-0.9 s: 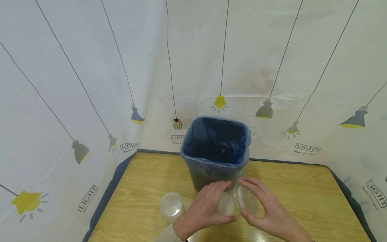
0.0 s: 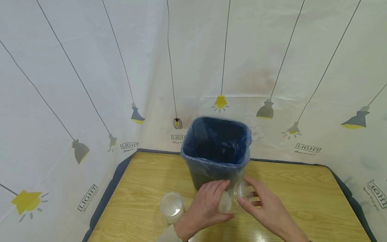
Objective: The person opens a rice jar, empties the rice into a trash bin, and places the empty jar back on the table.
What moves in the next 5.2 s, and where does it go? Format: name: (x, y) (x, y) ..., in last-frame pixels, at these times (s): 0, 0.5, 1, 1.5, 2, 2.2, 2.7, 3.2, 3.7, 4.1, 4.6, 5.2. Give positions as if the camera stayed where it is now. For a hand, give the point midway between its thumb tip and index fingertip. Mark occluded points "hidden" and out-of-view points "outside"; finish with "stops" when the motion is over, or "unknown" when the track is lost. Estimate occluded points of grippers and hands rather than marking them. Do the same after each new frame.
clear plastic jar: (227, 198) (229, 199) (228, 198) (227, 197) (227, 195) (226, 195) (224, 194) (223, 194) (223, 194) (222, 193) (221, 192) (217, 190)
clear round jar lid: (244, 194) (243, 194) (243, 194) (243, 191) (256, 197) (258, 201) (255, 209) (258, 218) (258, 221) (259, 222) stops
right hand: (238, 184) (238, 185) (239, 186) (243, 186) (249, 188) (250, 191) (249, 201) (248, 211) (247, 214) (251, 198) (254, 160) (244, 146)

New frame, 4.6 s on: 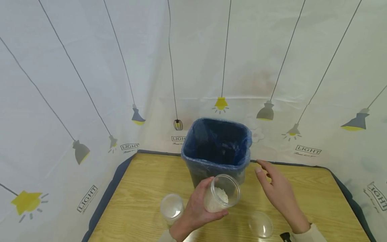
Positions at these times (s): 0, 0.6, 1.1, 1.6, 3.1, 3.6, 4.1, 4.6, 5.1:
clear plastic jar: (221, 194) (217, 191) (208, 180) (198, 152) (193, 137) (194, 138) (196, 139) stops
left hand: (220, 192) (216, 190) (207, 179) (196, 154) (193, 137) stops
right hand: (254, 162) (244, 147) stops

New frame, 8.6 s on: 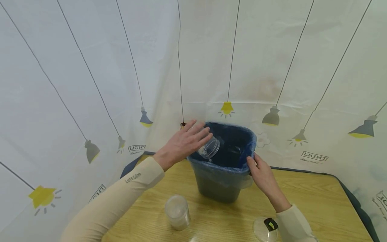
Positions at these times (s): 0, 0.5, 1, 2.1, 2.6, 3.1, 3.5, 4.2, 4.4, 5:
clear plastic jar: (205, 144) (203, 144) (203, 143) (203, 142) (199, 138) (198, 139) (194, 139) (165, 152) (162, 159) (158, 180)
left hand: (202, 137) (201, 138) (200, 138) (198, 135) (196, 136) (193, 139) (191, 140) (169, 151) (166, 158) (162, 178)

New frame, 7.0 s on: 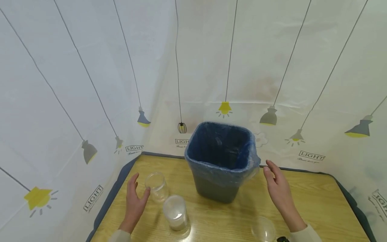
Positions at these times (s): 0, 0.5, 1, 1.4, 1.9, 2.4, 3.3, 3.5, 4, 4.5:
clear rice jar with screw lid: (175, 212) (175, 212) (175, 212) (176, 213) (176, 213) (184, 211) (225, 209) (228, 209) stops
left hand: (147, 177) (161, 182) (176, 194) (173, 201) (179, 207) (189, 205) (225, 207) (226, 206) stops
right hand: (263, 161) (268, 170) (271, 176) (269, 181) (268, 183) (266, 185) (242, 191) (236, 192) (229, 195) (230, 194)

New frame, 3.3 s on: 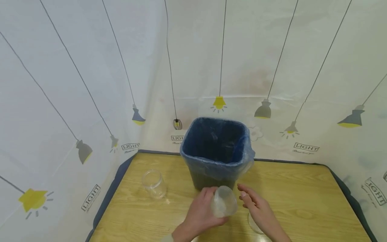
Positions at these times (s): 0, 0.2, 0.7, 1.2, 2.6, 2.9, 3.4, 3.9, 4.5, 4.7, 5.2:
right hand: (238, 184) (232, 186) (225, 189) (226, 188) (229, 189) (229, 190) (228, 190) (228, 186) (226, 188) stops

